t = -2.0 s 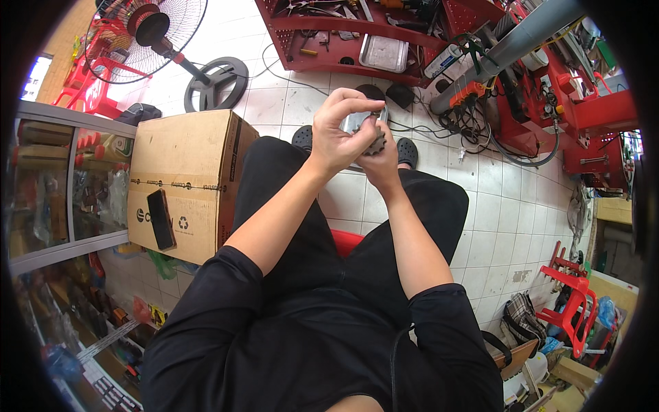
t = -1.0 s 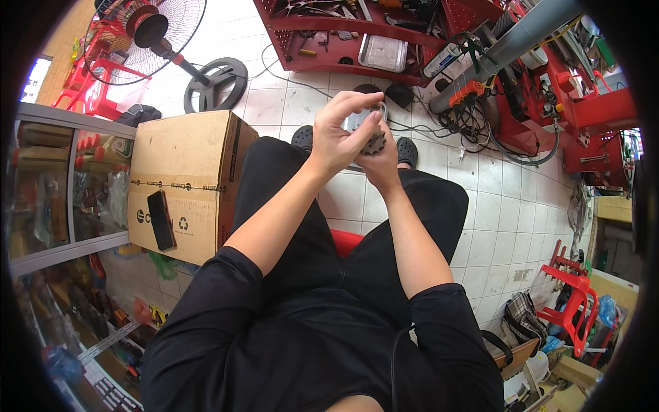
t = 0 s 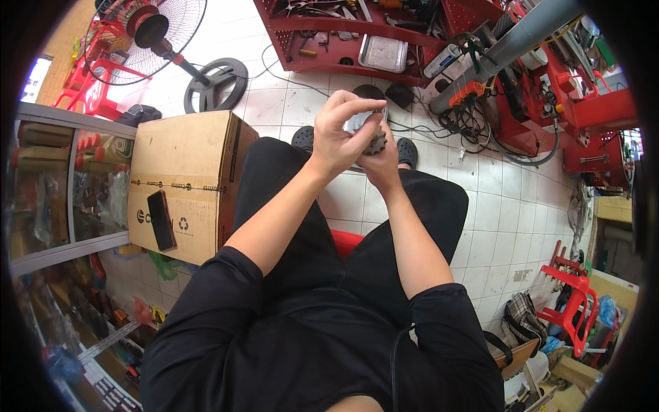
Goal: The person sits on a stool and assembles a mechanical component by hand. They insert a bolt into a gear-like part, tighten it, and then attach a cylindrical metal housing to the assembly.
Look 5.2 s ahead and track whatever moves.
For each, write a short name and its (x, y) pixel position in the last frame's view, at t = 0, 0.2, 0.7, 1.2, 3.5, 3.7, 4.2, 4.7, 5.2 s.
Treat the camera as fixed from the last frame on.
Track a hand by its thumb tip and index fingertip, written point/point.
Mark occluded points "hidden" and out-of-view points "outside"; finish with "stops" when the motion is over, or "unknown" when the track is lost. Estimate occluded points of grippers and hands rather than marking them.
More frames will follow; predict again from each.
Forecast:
dark toothed metal sprocket: (374, 142) (374, 143) (374, 143) (372, 143) (374, 103) (379, 99) stops
long silver bolt: (376, 115) (376, 116) (376, 117) (375, 116) (381, 79) (391, 81) stops
left hand: (375, 118)/(379, 103) (375, 120)/(380, 106) (370, 122)/(378, 107) (373, 118)/(377, 106) (391, 118)/(382, 99) (392, 113)/(385, 92) (396, 119)/(391, 96) stops
right hand: (347, 145)/(362, 125) (346, 145)/(361, 126) (346, 146)/(361, 127) (346, 146)/(362, 126) (394, 82)/(389, 68) (396, 84)/(396, 69) (398, 89)/(402, 79) (410, 92)/(407, 80) (410, 86)/(406, 75)

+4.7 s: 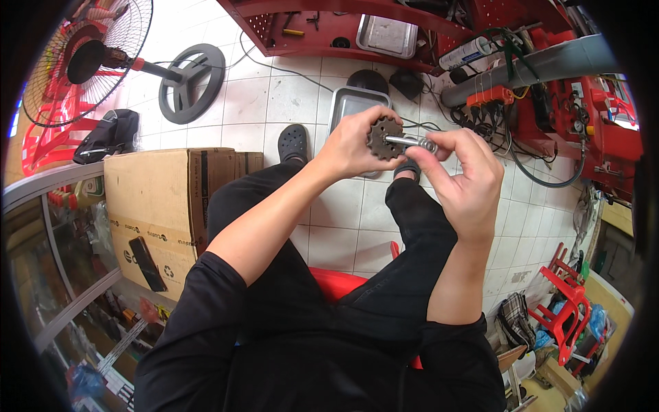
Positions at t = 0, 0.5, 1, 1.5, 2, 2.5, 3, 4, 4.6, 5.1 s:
right hand: (429, 151)/(429, 133) (431, 148)/(429, 132) (414, 151)/(432, 133) (417, 148)/(434, 129) (424, 143)/(434, 127) (420, 145)/(425, 133) (420, 148)/(429, 128) (411, 153)/(424, 132) (411, 153)/(419, 124) (414, 152)/(420, 121)

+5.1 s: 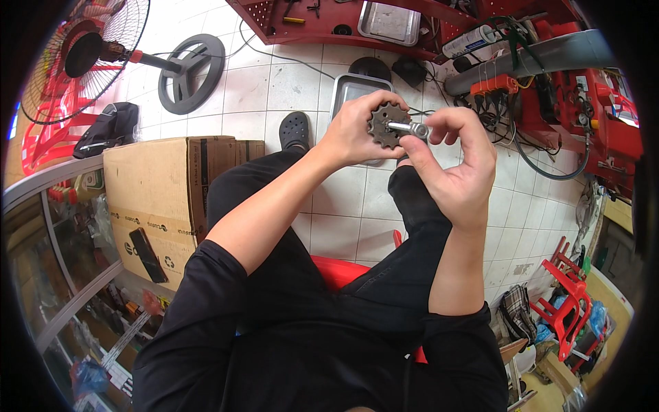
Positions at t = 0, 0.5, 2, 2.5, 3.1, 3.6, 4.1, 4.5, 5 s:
right hand: (418, 138)/(424, 106) (415, 141)/(421, 108) (408, 141)/(420, 117) (412, 138)/(420, 113) (411, 139)/(417, 114) (414, 141)/(422, 117) (411, 142)/(423, 120) (412, 143)/(419, 118) (404, 144)/(418, 118)

